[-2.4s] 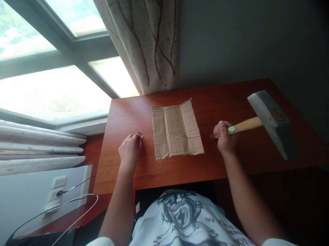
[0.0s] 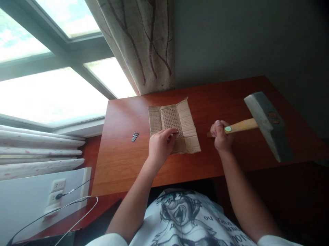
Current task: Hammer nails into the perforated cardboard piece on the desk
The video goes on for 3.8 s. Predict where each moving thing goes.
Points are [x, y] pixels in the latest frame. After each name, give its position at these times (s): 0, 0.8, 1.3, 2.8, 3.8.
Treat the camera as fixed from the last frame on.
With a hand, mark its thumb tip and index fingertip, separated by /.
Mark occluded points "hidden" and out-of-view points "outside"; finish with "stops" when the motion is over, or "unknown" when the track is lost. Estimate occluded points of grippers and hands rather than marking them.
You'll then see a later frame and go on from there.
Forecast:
hammer with wooden handle: [256, 123] [255, 125] [227, 117] [193, 130] [194, 130]
right hand: [218, 121]/[218, 134] [217, 122]/[218, 135] [210, 127]/[214, 135] [211, 146]/[223, 152] [210, 147]/[221, 153]

